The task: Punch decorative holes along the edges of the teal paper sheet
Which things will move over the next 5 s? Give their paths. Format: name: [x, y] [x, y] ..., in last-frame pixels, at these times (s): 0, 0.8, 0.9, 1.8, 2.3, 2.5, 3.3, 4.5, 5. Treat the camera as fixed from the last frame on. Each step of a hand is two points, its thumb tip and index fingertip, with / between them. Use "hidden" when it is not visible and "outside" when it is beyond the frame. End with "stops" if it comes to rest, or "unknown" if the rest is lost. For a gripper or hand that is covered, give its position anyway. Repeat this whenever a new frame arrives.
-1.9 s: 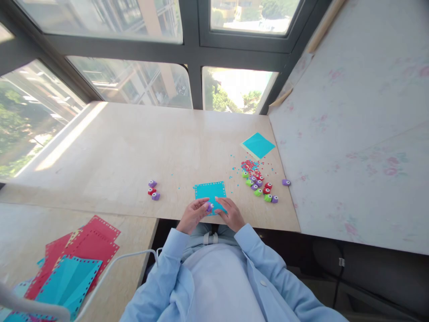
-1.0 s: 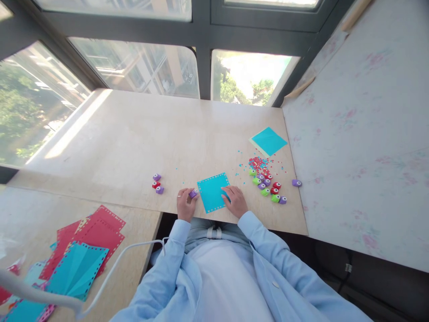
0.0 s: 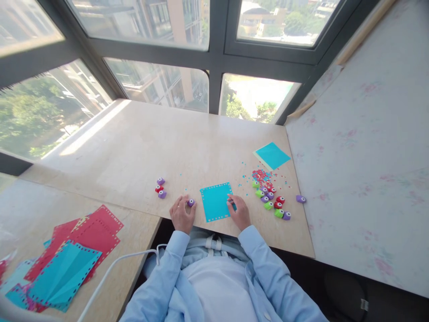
purple craft punch: [191, 203] [197, 195] [197, 195] [197, 195] [200, 198] [201, 196] [201, 196] [205, 200] [205, 199]
left hand: [195, 204]/[191, 201] [201, 197]/[198, 192] [201, 196]/[198, 192] [199, 197]/[197, 193] [199, 199]/[200, 195] [200, 199]/[201, 194] [200, 198]/[201, 194] [204, 203]/[205, 196] [204, 202]/[205, 196]
right hand: [230, 202]/[226, 196] [230, 198]/[226, 193] [231, 195]/[228, 190] [229, 187]/[231, 188] stops

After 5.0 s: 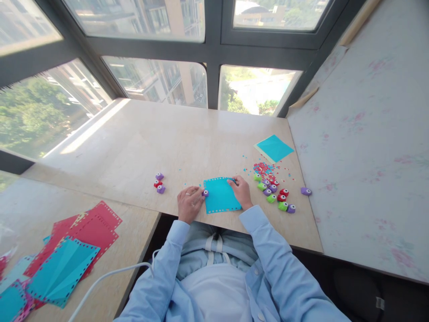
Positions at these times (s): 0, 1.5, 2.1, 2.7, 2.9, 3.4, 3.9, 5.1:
left hand: [204, 196]/[204, 191] [204, 197]/[201, 188] [206, 195]/[205, 191] [204, 194]/[204, 191] [205, 195]/[205, 192] [206, 190]/[202, 196] [207, 188]/[197, 195] [209, 192]/[199, 194]
right hand: [229, 180]/[230, 181] [240, 190]/[241, 179] [232, 208]/[229, 199] [234, 206]/[230, 198] [234, 206]/[230, 200] [237, 204]/[233, 194] stops

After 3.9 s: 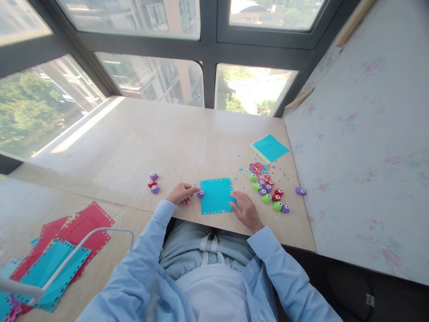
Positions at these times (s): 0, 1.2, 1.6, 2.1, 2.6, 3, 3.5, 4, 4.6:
teal paper sheet with punched edges: [217, 196] [217, 195] [218, 194] [218, 194] [217, 194] [219, 192] [224, 207] stops
purple craft punch: [200, 194] [201, 194] [195, 193] [168, 192] [161, 189] stops
left hand: [202, 188]/[192, 196] [204, 192]/[193, 194] [198, 191]/[188, 193] [168, 189]/[165, 197] [190, 188]/[187, 198] [214, 194]/[212, 187] [210, 195]/[212, 194] [198, 191]/[199, 187] [200, 193]/[199, 188]
right hand: [232, 203]/[228, 194] [232, 203]/[229, 195] [231, 204]/[227, 200] [233, 204]/[228, 200] [233, 202]/[228, 199] [235, 199]/[230, 196] [238, 198]/[233, 192] stops

